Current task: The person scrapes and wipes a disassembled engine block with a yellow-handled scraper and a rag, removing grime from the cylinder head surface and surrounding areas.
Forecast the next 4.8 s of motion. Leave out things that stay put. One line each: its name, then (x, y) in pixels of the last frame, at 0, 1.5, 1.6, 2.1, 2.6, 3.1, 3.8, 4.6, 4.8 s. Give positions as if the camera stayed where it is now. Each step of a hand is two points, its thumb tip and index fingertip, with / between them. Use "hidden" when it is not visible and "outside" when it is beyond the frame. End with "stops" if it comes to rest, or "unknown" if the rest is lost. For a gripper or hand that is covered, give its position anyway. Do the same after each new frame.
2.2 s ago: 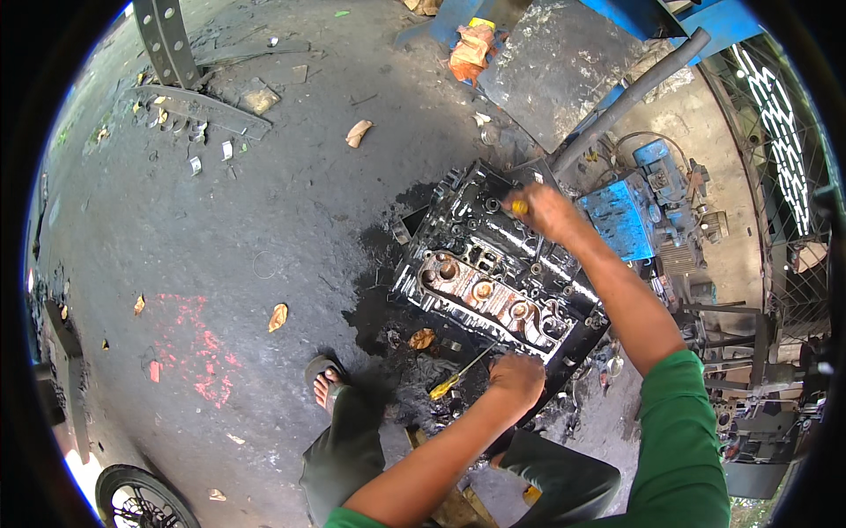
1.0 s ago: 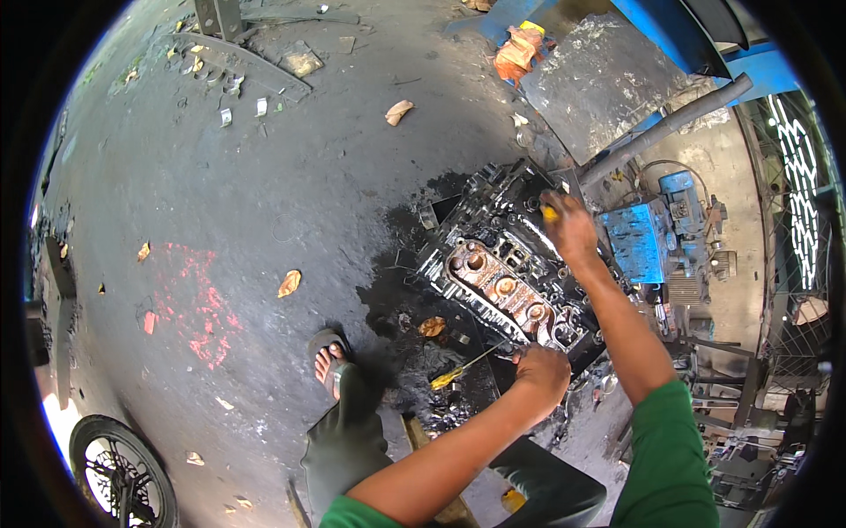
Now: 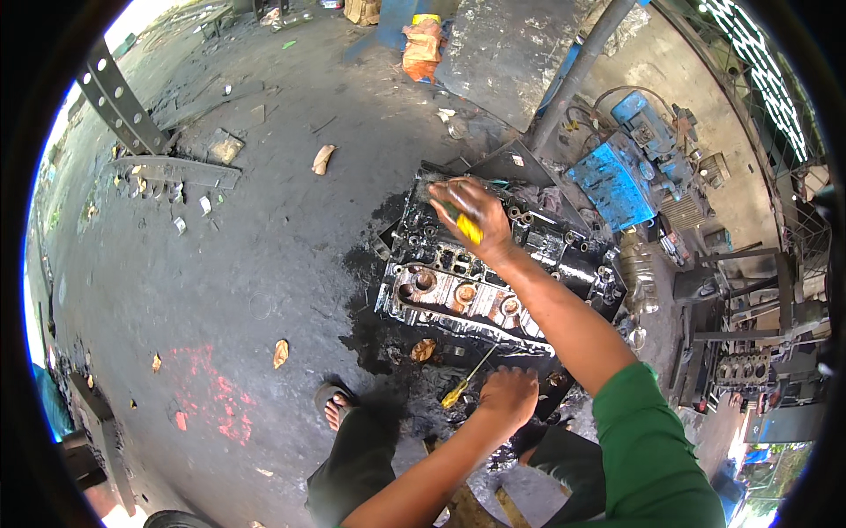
yellow-handled brush: (457, 219) (462, 197) (466, 186) (469, 188) (436, 202) (447, 211) (436, 163) (609, 352) (569, 387)
left hand: (527, 393)/(522, 379) (523, 391)/(514, 375) (526, 391)/(518, 375) (524, 389)/(516, 370) (510, 392)/(503, 376) (524, 389)/(519, 371) (516, 391)/(514, 377) (522, 401)/(520, 392) (510, 408)/(505, 400)
right hand: (443, 202)/(441, 186) (478, 198)/(469, 192) (473, 195)/(469, 185) (461, 200)/(466, 181) (435, 199)/(436, 179) (440, 204)/(439, 186) (457, 174)/(453, 175) (586, 349)/(590, 341) (559, 384)/(563, 385)

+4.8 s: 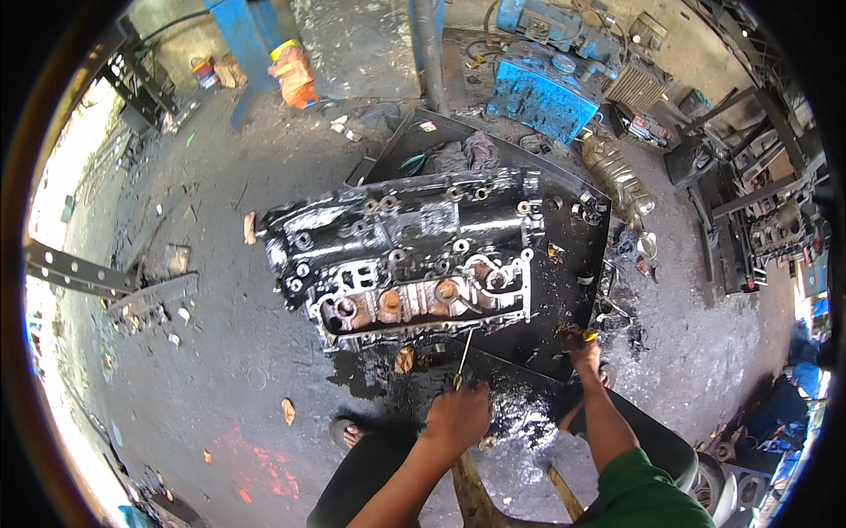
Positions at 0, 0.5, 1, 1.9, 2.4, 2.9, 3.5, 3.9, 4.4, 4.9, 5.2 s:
yellow-handled brush: (582, 335) (561, 330) (527, 193) (511, 170) (510, 178) (532, 201) (520, 185) (535, 210) (512, 187) (550, 118) (538, 165)
left hand: (482, 404)/(478, 395) (514, 394)/(503, 376) (515, 388)/(503, 373) (492, 385)/(489, 369) (502, 378)/(496, 366) (502, 377)/(498, 365) (509, 378)/(506, 366) (512, 378)/(509, 365) (515, 382)/(512, 369) (509, 383)/(506, 367) (518, 382)/(515, 370)
right hand: (568, 337)/(575, 335) (547, 326)/(552, 323) (523, 198)/(519, 185) (510, 194)/(513, 183) (518, 188)/(519, 182) (532, 200)/(510, 193) (527, 189)/(515, 182) (534, 193)/(516, 182) (519, 190)/(518, 184) (523, 137)/(531, 127) (524, 173)/(525, 163)

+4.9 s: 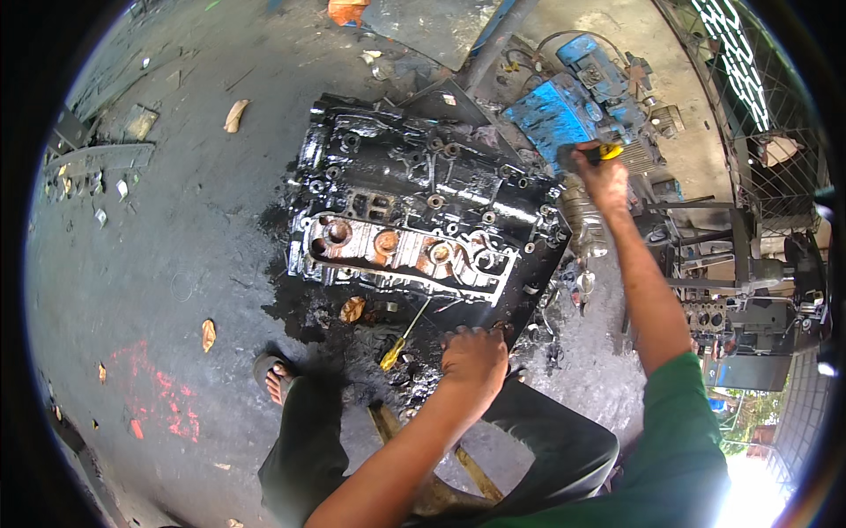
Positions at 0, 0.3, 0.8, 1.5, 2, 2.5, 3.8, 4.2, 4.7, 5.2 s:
yellow-handled brush: (595, 154) (564, 182) (564, 182) (556, 194) (550, 201) (554, 219) (516, 236) (519, 337) (467, 328) (543, 275)
left hand: (489, 354)/(486, 339) (495, 355)/(491, 344) (490, 352)/(486, 341) (484, 353)/(481, 340) (490, 352)/(487, 341) (482, 353)/(481, 339) (487, 357)/(478, 342) (470, 373)/(459, 354) (453, 382)/(443, 359) (455, 371)/(448, 349)
right hand: (567, 156)/(575, 152) (550, 182)/(555, 175) (552, 196)/(553, 186) (538, 192)/(542, 183) (532, 191)/(533, 181) (538, 214)/(533, 201) (506, 231)/(503, 214) (506, 331)/(508, 326) (453, 323)/(454, 321) (528, 262)/(534, 252)

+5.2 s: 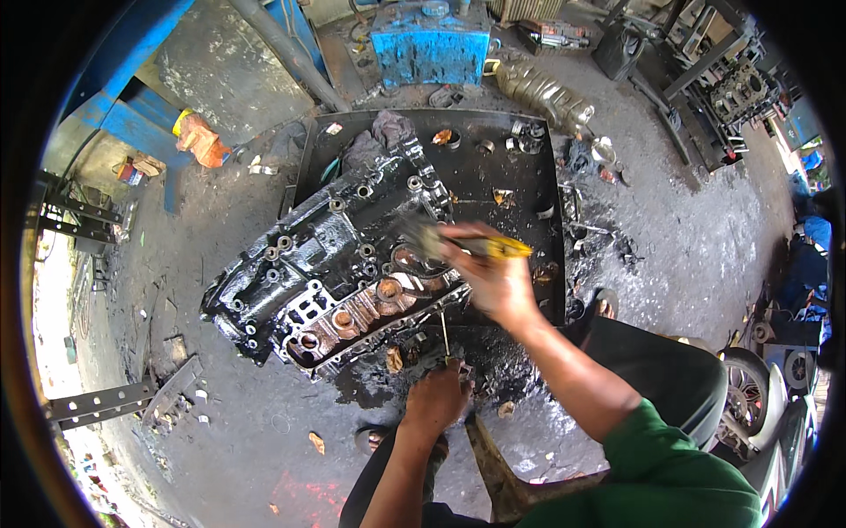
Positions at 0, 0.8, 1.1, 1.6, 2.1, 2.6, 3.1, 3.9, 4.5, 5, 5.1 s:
yellow-handled brush: (471, 246) (369, 221) (374, 213) (376, 239) (341, 205) (315, 236) (307, 301) (348, 266) (273, 231) (313, 246) (315, 241)
right hand: (441, 250)/(439, 234) (384, 220)/(356, 208) (377, 222)/(365, 212) (348, 242)/(341, 237) (331, 218)/(332, 210) (318, 241)/(312, 237) (310, 289)/(287, 300) (342, 266)/(318, 269) (288, 255)/(288, 244) (291, 253)/(288, 245) (292, 248)/(292, 239)

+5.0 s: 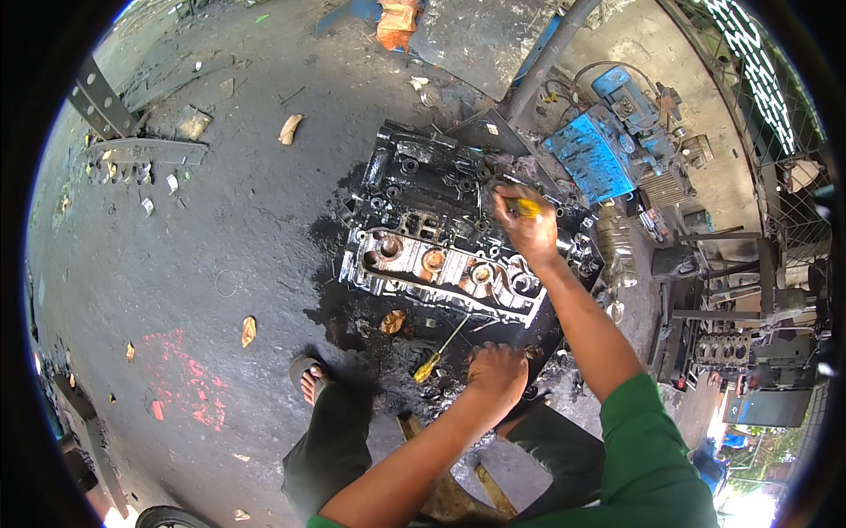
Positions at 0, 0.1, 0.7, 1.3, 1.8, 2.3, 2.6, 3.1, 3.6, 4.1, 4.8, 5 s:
yellow-handled brush: (518, 206) (521, 205) (511, 190) (557, 262) (505, 361) (574, 299) (506, 151) (518, 169) (488, 203) (514, 225) (500, 286) (475, 267)
left hand: (510, 370)/(507, 357) (512, 370)/(509, 358) (509, 371)/(505, 360) (508, 383)/(506, 371) (472, 393)/(468, 378) (488, 380)/(483, 368) (504, 372)/(499, 359) (511, 364)/(508, 352) (508, 368)/(504, 358) (509, 364)/(505, 353) (476, 396)/(473, 386) (468, 397)/(463, 385)
right hand: (493, 189)/(500, 184) (497, 187)/(505, 184) (493, 191)/(498, 187) (535, 257)/(540, 251) (502, 350)/(506, 355) (554, 289)/(557, 280) (495, 169)/(495, 163) (505, 178)/(503, 172) (477, 204)/(476, 198) (499, 219)/(501, 213) (490, 272)/(493, 261) (477, 261)/(479, 251)

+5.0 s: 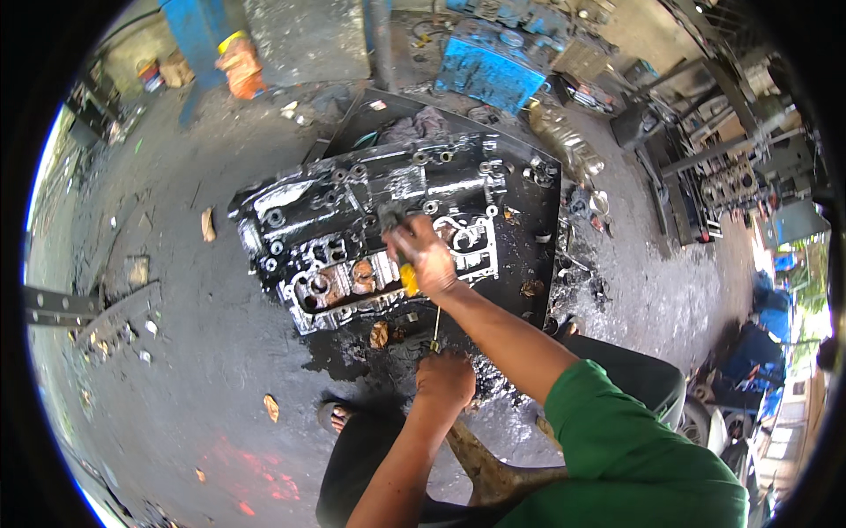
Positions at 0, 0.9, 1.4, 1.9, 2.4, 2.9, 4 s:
yellow-handled brush: (402, 256) (528, 301) (500, 304) (412, 272) (414, 269) (406, 256) (419, 249)
left hand: (462, 379)/(455, 369) (459, 393)/(449, 380) (472, 389)/(460, 378) (471, 379)/(466, 370) (488, 373)/(481, 364) (495, 362)/(488, 352) (521, 374)/(486, 349)
right hand: (402, 249)/(397, 239) (513, 303)/(522, 294) (484, 304)/(485, 293) (416, 294)/(415, 268) (412, 273)/(399, 259) (425, 254)/(396, 254) (396, 246)/(388, 242)

